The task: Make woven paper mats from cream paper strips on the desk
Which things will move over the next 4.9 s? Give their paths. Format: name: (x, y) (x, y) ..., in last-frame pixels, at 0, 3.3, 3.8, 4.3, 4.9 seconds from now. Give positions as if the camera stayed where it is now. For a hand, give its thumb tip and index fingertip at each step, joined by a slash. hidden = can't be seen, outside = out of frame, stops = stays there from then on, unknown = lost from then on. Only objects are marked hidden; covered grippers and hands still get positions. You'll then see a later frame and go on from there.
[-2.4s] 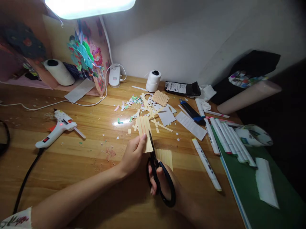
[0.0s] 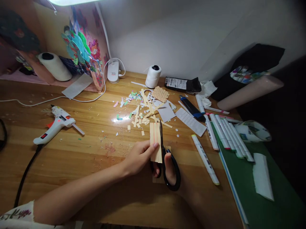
black scissors: (164, 156) (152, 166) (150, 169) stops
cream paper piece with red lines: (155, 142) (135, 127) stops
left hand: (157, 142)/(155, 154) (133, 122)/(128, 135) stops
right hand: (166, 154)/(154, 168) (161, 168)/(142, 175) (159, 174)/(142, 180) (158, 174)/(142, 181) (157, 175)/(144, 183)

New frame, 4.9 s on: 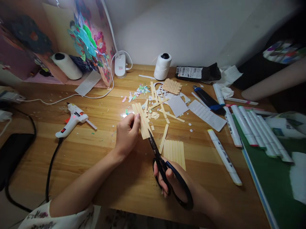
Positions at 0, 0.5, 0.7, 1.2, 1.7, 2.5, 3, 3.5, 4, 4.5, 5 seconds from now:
black scissors: (160, 163) (160, 163) (160, 163) (160, 163) (160, 163) (162, 161) (163, 160) (163, 160) (164, 159) (166, 159) (168, 161)
cream paper piece with red lines: (142, 121) (142, 121) (142, 121) (141, 121) (141, 121) (144, 117) (148, 119) (150, 122) (152, 124) (155, 128) (157, 135)
right hand: (168, 170)/(155, 177) (168, 171)/(156, 177) (169, 172)/(155, 177) (169, 173)/(156, 177) (168, 171)/(159, 179) (173, 172)/(156, 174) (170, 169)/(159, 174) (168, 168)/(158, 172) (168, 167)/(158, 171) (170, 167)/(158, 168) (172, 168)/(161, 172)

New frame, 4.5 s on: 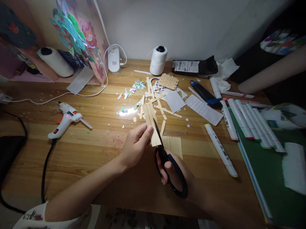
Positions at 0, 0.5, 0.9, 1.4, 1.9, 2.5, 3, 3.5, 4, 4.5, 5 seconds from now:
black scissors: (163, 156) (165, 158) (165, 159) (165, 158) (165, 160) (165, 157) (167, 154) (178, 143) (164, 158) (161, 162) (162, 160)
cream paper piece with red lines: (152, 125) (154, 132) (154, 134) (154, 134) (155, 141) (156, 143) (156, 143) (161, 133) (140, 108) (145, 111) (145, 110)
left hand: (153, 128)/(148, 141) (150, 125)/(145, 139) (151, 126)/(148, 139) (150, 125)/(146, 140) (148, 123)/(140, 136) (150, 124)/(142, 137) (150, 124)/(143, 137) (159, 134)/(156, 146) (144, 121)/(139, 131) (148, 124)/(143, 135) (150, 126)/(145, 136)
right hand: (167, 164)/(156, 165) (168, 165)/(159, 169) (168, 165)/(158, 170) (169, 166)/(156, 166) (165, 167)/(155, 168) (164, 163)/(157, 168) (169, 158)/(165, 173) (163, 142)/(166, 148) (183, 174)/(155, 164) (177, 178)/(151, 168) (177, 174)/(153, 169)

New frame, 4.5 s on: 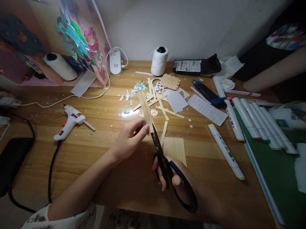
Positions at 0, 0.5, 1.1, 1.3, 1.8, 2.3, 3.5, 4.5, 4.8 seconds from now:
cream paper piece with red lines: (146, 113) (146, 112) (148, 116) (147, 115) (146, 119) (150, 122) (154, 131) (155, 138) (156, 140)
left hand: (149, 125)/(145, 136) (151, 127)/(146, 137) (152, 128)/(148, 139) (152, 127)/(147, 139) (150, 124)/(144, 137) (154, 127)/(150, 140) (153, 127)/(149, 139) stops
right hand: (179, 180)/(153, 169) (179, 176)/(155, 170) (177, 177)/(156, 170) (174, 173)/(158, 172) (176, 172)/(157, 172) (173, 169)/(159, 171) (172, 166)/(158, 169) (168, 169)/(157, 170) (167, 167)/(158, 169)

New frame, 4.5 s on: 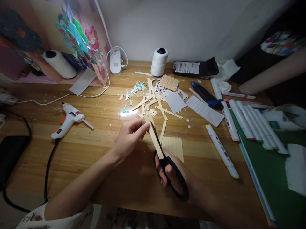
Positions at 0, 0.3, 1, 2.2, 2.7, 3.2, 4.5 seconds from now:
black scissors: (164, 160) (164, 159) (165, 154) (221, 128) (226, 130) stops
cream paper piece with red lines: (154, 137) (155, 139) (158, 145) hidden hidden hidden hidden
left hand: (151, 124)/(145, 137) (152, 125)/(146, 137) (157, 129)/(149, 141) (143, 98)/(140, 93) unknown
right hand: (167, 167)/(156, 169) (165, 165)/(156, 168) (167, 159)/(157, 163) (219, 127)/(225, 129) (175, 114)/(174, 111) (173, 101)/(171, 99) (152, 120)/(150, 122)

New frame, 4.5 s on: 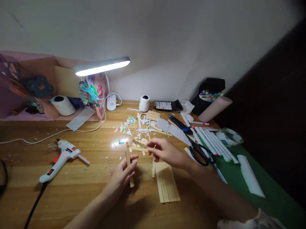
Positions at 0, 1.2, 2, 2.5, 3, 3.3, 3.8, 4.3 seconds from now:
bunch of cream paper strips: (130, 165) (124, 171) (131, 173) (121, 172) (119, 166) (126, 170) (129, 171) (130, 179)
cream paper strip: (139, 120) (139, 120) (139, 120) (139, 121) (136, 122) (134, 165) hidden hidden
left hand: (136, 161)/(137, 157) (128, 154)/(124, 165) (136, 162)/(139, 161) (126, 154)/(127, 162) (125, 154)/(126, 155) (130, 158)/(135, 157) (133, 161)/(134, 167) (139, 168)/(140, 177)
right hand: (148, 148)/(146, 150) (163, 135)/(163, 134) (146, 165)/(148, 167) (139, 123)/(141, 123) (137, 128)/(139, 131) (133, 173)/(139, 174) (133, 160)/(133, 155) (134, 150)/(131, 157)

